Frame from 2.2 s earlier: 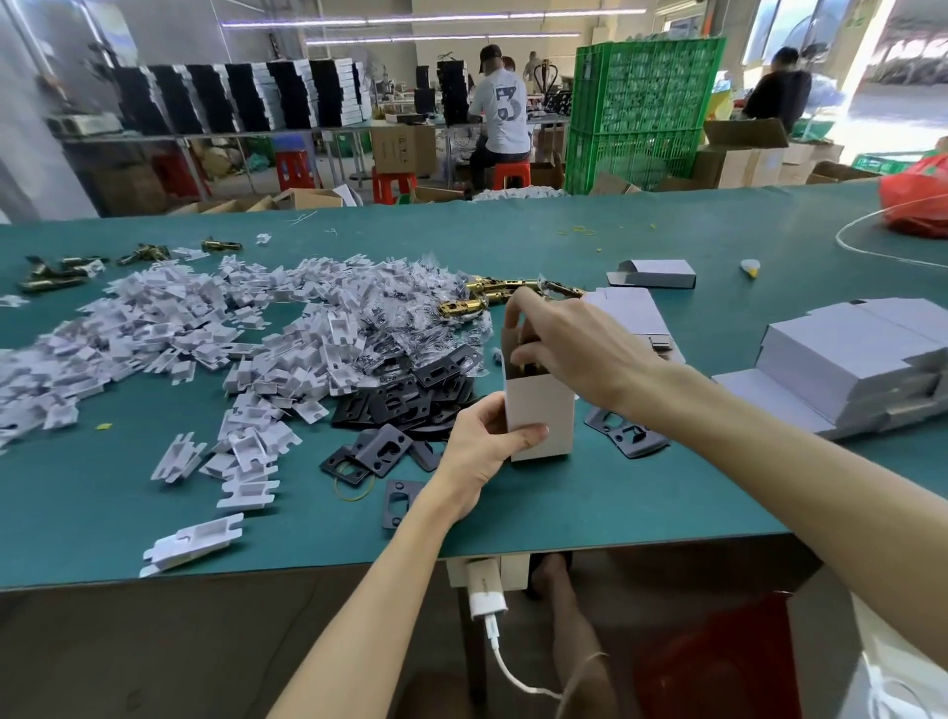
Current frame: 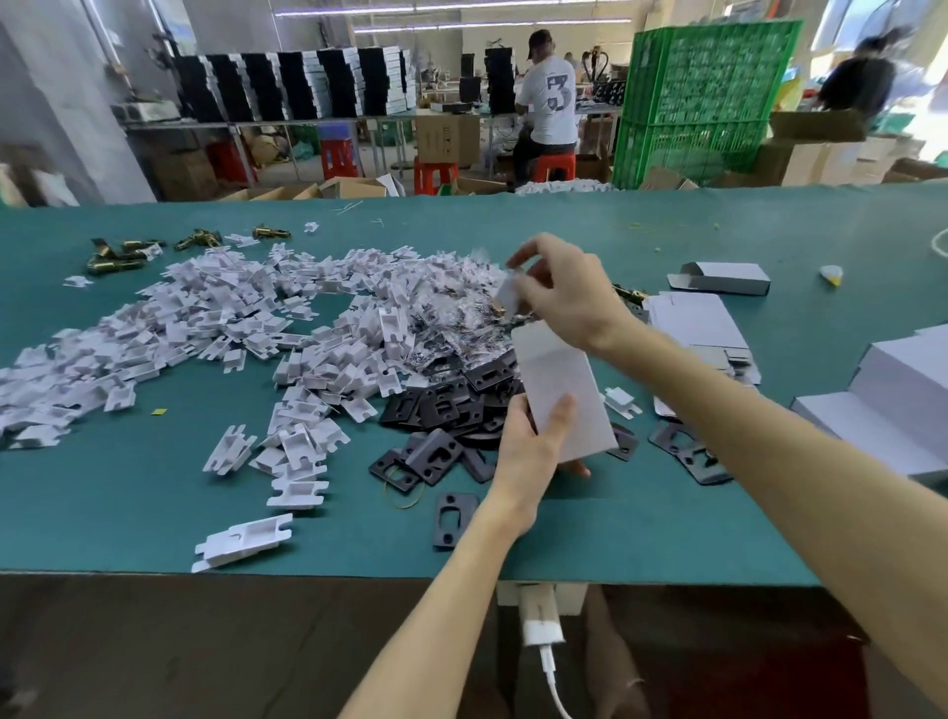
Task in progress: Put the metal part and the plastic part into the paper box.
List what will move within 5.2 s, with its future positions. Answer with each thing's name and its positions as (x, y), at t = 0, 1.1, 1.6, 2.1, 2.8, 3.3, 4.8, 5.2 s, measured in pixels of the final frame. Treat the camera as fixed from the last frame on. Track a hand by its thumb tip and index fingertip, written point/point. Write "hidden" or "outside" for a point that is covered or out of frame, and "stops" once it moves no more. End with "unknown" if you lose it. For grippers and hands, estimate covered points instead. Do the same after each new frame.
white paper box: (564, 394) (579, 385) (584, 385) (588, 385) (578, 397) (580, 405) hidden hidden
black metal strike plate: hidden hidden hidden hidden (548, 309) (564, 342) hidden hidden
left hand: (568, 397)/(555, 397) (578, 433)/(578, 419) unknown
right hand: (519, 277)/(514, 264) (465, 377)/(465, 368) unknown

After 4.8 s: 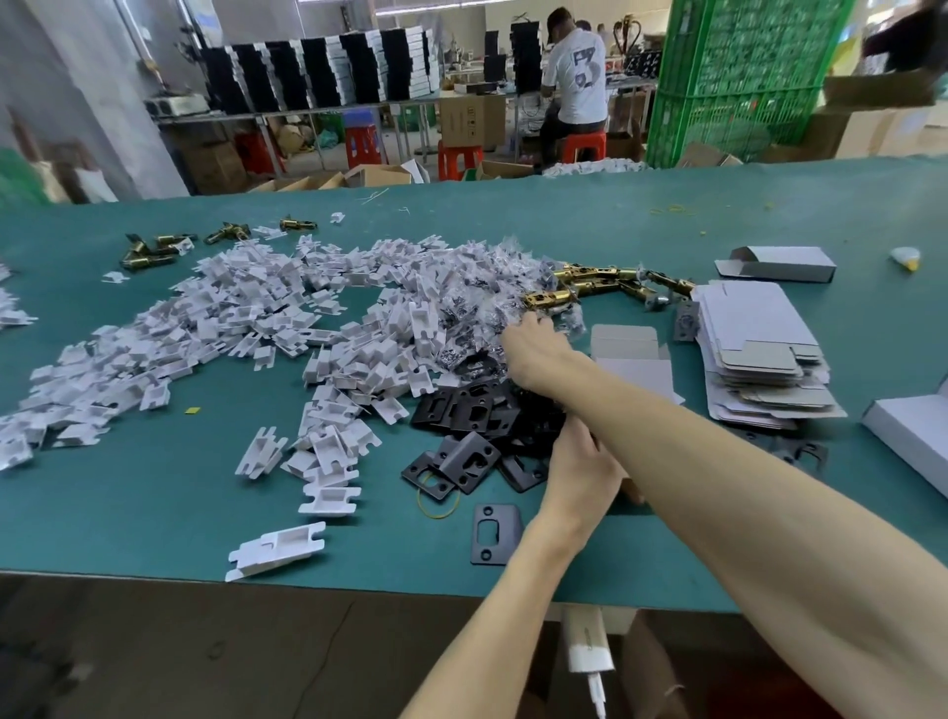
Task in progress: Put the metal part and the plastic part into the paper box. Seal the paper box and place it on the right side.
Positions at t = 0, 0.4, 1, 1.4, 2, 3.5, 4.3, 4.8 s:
white paper box: hidden hidden (635, 418) (632, 413) (632, 412) (654, 473) (657, 478) (658, 491)
small clear bag of screws: hidden hidden (508, 293) (619, 314) hidden hidden hidden hidden
right hand: (531, 355)/(521, 353) (518, 366)/(515, 337) (513, 314)/(508, 308) (625, 330)/(628, 308) (622, 343)/(627, 354) (678, 422)/(655, 407) (678, 422)/(656, 418) (669, 427)/(662, 425)

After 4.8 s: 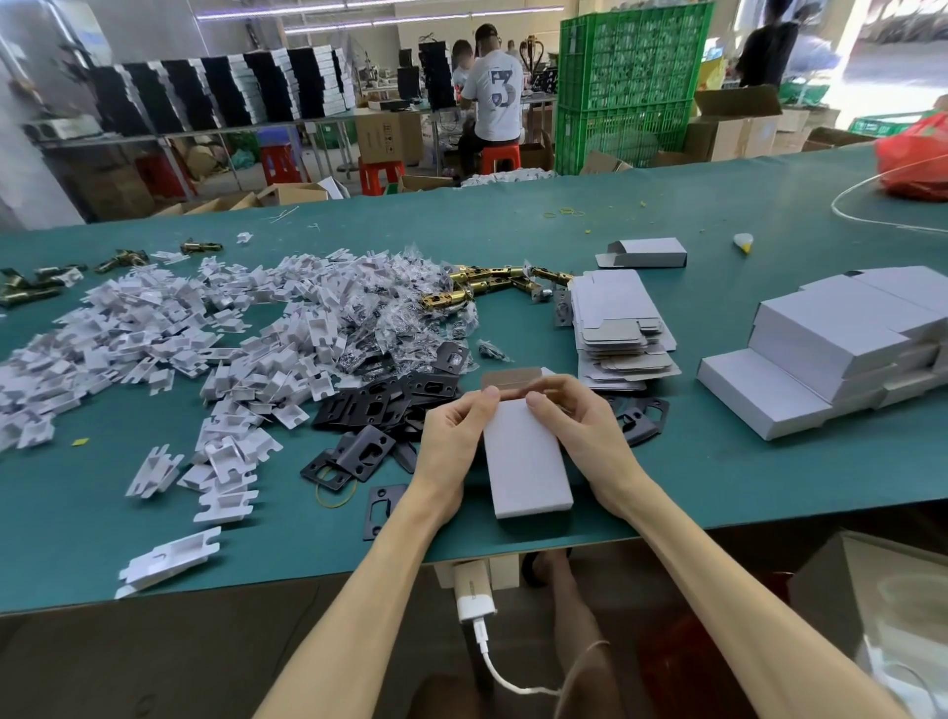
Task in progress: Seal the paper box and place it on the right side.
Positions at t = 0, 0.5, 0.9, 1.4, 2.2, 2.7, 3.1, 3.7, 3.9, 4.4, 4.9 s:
white paper box: (526, 452) (496, 428) (517, 422) (508, 417) (519, 415) (515, 419) (516, 420) (518, 417) (519, 416) (530, 407) (521, 402)
left hand: (496, 386)/(517, 394) (455, 377)/(467, 365) (476, 380)/(491, 376) (465, 383)/(470, 375) (472, 383)/(485, 375) (469, 382)/(489, 374) (467, 379)/(492, 383) (469, 390)/(484, 376) (468, 389)/(484, 370) (490, 392)/(490, 359) (481, 394)/(478, 367)
right hand: (529, 396)/(526, 396) (493, 425)/(498, 369) (519, 406)/(515, 362) (521, 404)/(517, 376) (561, 366)/(532, 386) (545, 379)/(552, 423) (541, 383)/(556, 427) (552, 375)/(548, 415) (553, 371)/(548, 411) (571, 361)/(557, 402) (520, 396)/(552, 367)

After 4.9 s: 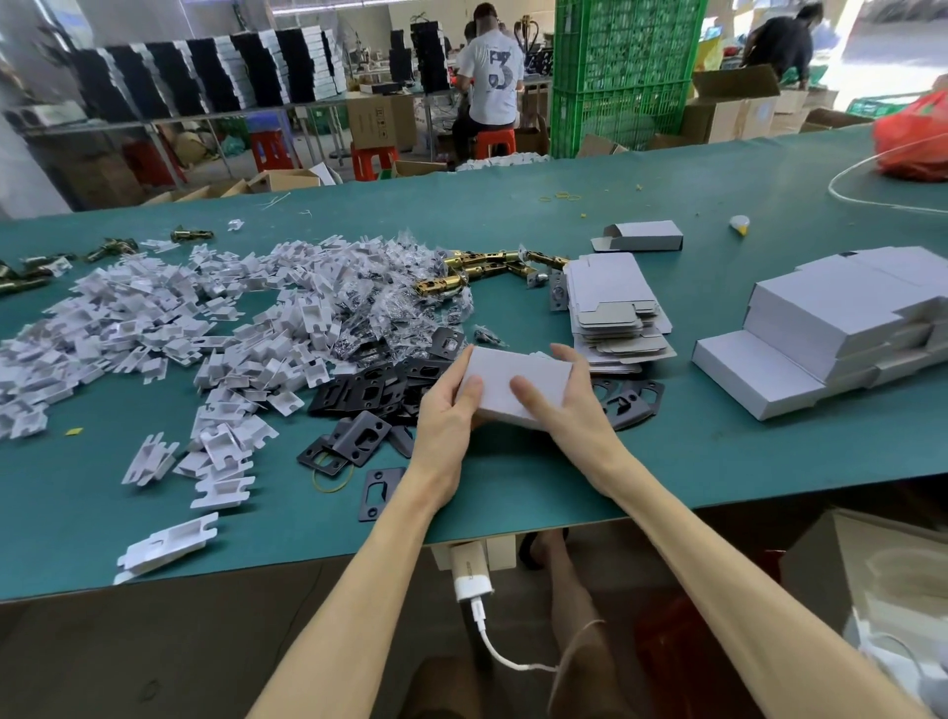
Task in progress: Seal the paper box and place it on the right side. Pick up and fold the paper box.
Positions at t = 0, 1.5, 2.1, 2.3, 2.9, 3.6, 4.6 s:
white paper box: (515, 385) (760, 350) stops
white paper box: (606, 285) (605, 288) (535, 303) (477, 382) (480, 369) (478, 377) (512, 412)
left hand: (475, 379)/(472, 352) (480, 377)/(505, 382) (467, 360)/(497, 365) (418, 351)/(472, 355) (464, 370)/(481, 357) (483, 371)/(495, 355) (492, 382)/(503, 393)
right hand: (514, 379)/(546, 351) (589, 343)/(608, 296) (588, 332)/(562, 302) (536, 411)/(493, 387) (534, 413)/(526, 364) (522, 396)/(513, 391) (529, 398)/(520, 392)

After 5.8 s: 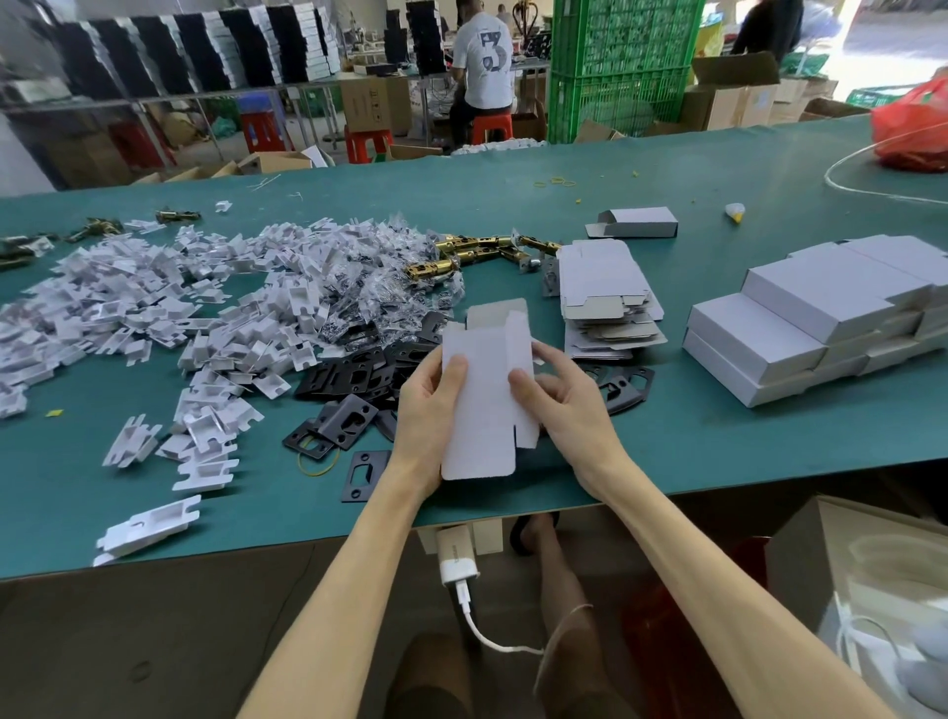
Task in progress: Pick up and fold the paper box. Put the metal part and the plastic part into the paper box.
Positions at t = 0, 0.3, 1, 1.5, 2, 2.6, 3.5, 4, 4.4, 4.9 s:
white paper box: (487, 394) (491, 406) (523, 441) (477, 392) (526, 369) (517, 376) (510, 373) (507, 345) (446, 337) (437, 341)
left hand: (463, 357)/(472, 345) (474, 364)/(471, 332) (486, 362)/(509, 363) (422, 350)/(387, 317) (451, 344)/(456, 360) (439, 354)/(445, 343) (445, 358)/(447, 334) (444, 347)/(493, 384) (439, 347)/(447, 355) (434, 346)/(439, 355)
right hand: (514, 371)/(517, 347) (518, 364)/(529, 322) (527, 363)/(509, 366) (488, 396)/(491, 365) (557, 346)/(566, 351) (553, 358)/(546, 360) (561, 341)/(529, 363) (506, 380)/(507, 360) (516, 366)/(508, 364) (509, 388)/(502, 375)

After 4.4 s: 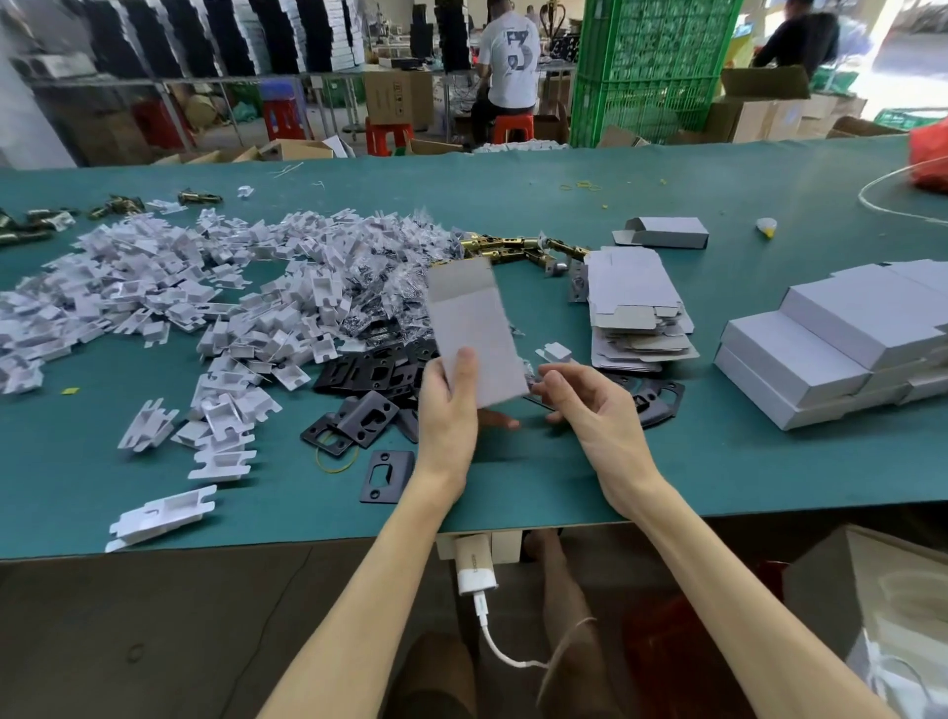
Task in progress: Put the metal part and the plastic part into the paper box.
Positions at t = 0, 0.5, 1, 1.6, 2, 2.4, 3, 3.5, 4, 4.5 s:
white paper box: (476, 338) (466, 342) (427, 340) (397, 343) (417, 339) (430, 340) (481, 351) (499, 368) (459, 329) (428, 333)
black metal strike plate: hidden hidden hidden hidden (504, 361) (526, 353) (549, 427) (564, 447) (544, 401) (525, 382)
left hand: (468, 348)/(473, 357) (463, 347)/(466, 356) (430, 349)/(435, 355) (398, 356)/(415, 359) (430, 349)/(427, 352) (451, 355)/(433, 349) (508, 384)/(481, 348) (507, 394)/(486, 362) (496, 364)/(471, 357) (461, 351)/(444, 357)
right hand: (548, 373)/(538, 370) (537, 395)/(531, 381) (520, 365)/(514, 348) (463, 375)/(464, 370) (496, 342)/(499, 358) (530, 344)/(526, 342) (538, 406)/(526, 393) (540, 437)/(542, 426) (548, 393)/(538, 382) (536, 392)/(519, 363)

